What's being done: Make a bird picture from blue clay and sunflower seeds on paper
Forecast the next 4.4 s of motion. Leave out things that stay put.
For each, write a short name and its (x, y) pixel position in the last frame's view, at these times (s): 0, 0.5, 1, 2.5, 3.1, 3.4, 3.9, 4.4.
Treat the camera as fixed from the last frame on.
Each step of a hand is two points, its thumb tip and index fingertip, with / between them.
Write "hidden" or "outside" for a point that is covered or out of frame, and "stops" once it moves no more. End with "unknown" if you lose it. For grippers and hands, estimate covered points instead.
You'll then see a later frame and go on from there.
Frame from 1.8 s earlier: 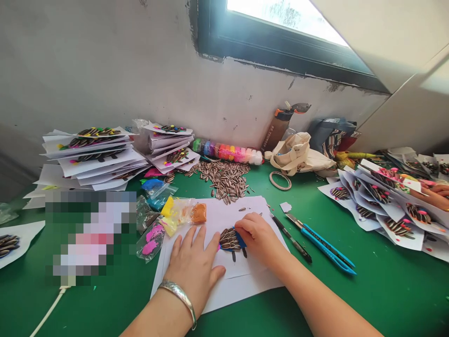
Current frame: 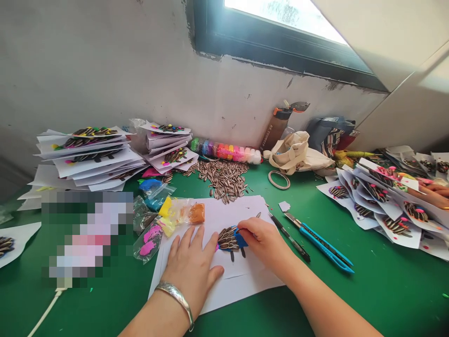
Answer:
striped sunflower seed: (258, 215) (258, 215) (258, 215) (229, 225) (228, 226) (228, 225) (225, 227) (231, 225)
right hand: (244, 230)/(237, 233) (242, 229)/(238, 237) (241, 231)/(237, 231) (234, 223)/(227, 229) (234, 221)/(230, 229) (238, 220)/(226, 224) (232, 222)/(223, 229) (240, 223)/(235, 226)

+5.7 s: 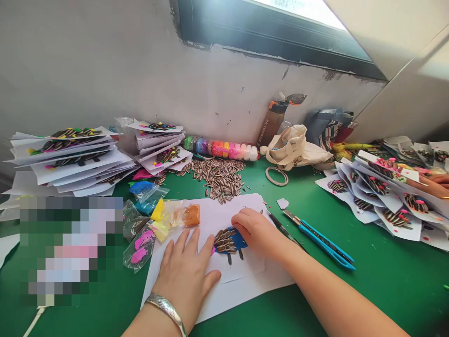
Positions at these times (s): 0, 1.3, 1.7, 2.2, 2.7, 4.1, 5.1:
striped sunflower seed: hidden hidden hidden hidden (214, 193) (244, 230) (235, 235)
right hand: (238, 224)/(236, 231) (239, 221)/(236, 227) (238, 222)/(236, 230) (239, 221)/(236, 228) (220, 198)/(218, 200) (247, 231)/(242, 232) (243, 235)/(236, 240)

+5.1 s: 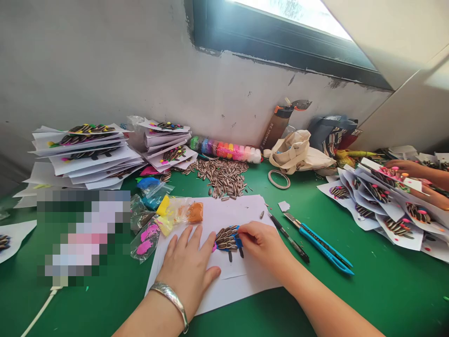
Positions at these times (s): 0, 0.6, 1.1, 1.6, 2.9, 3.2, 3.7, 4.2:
striped sunflower seed: (262, 214) (262, 214) (262, 214) (262, 214) (259, 215) (255, 212) (245, 237) (239, 239)
left hand: (209, 266)/(213, 235) (209, 265)/(213, 235) (209, 265)/(214, 235) (209, 263)/(214, 235) (209, 261)/(212, 231) (209, 258)/(210, 230) (208, 255)/(209, 229) unknown
right hand: (244, 234)/(237, 238) (241, 234)/(236, 241) (246, 234)/(242, 240) (242, 235)/(241, 246) (267, 218)/(262, 220) (267, 219)/(260, 220) (249, 236)/(244, 238) (247, 240)/(238, 240)

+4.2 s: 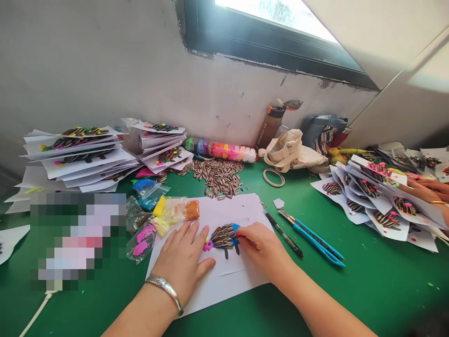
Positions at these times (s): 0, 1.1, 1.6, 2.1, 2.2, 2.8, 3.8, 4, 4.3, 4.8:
right hand: (243, 238)/(234, 238) (241, 237)/(234, 241) (243, 236)/(238, 240) (239, 239)/(238, 244) (239, 240)/(237, 244) (240, 239)/(238, 242) (238, 237)/(238, 242) (237, 235)/(239, 245) (238, 236)/(242, 247) (238, 235)/(247, 248)

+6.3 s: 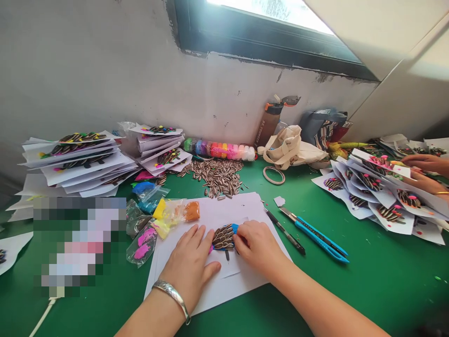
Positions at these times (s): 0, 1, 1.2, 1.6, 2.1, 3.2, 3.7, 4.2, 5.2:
striped sunflower seed: hidden hidden hidden hidden (214, 194) (237, 241) stops
right hand: (238, 236)/(242, 246) (241, 237)/(240, 242) (241, 219)/(236, 223) (220, 195)/(217, 200) (220, 200)/(218, 202) (245, 243)/(236, 245) (244, 241)/(234, 242) (244, 241)/(235, 245) (244, 240)/(240, 246)

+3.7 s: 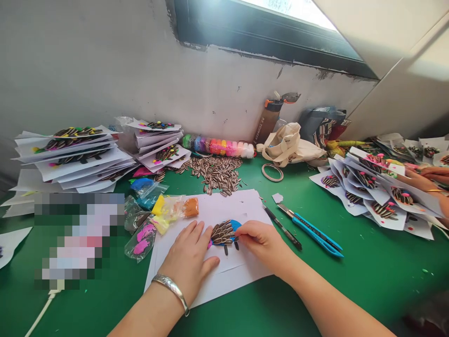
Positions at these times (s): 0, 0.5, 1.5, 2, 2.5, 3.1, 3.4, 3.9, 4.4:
right hand: (243, 236)/(232, 237) (242, 237)/(234, 240) (242, 235)/(238, 241) (241, 236)/(236, 241) (241, 236)/(236, 240) (240, 239)/(237, 243) (239, 239)/(235, 243) (243, 232)/(239, 236) (228, 195)/(224, 198)

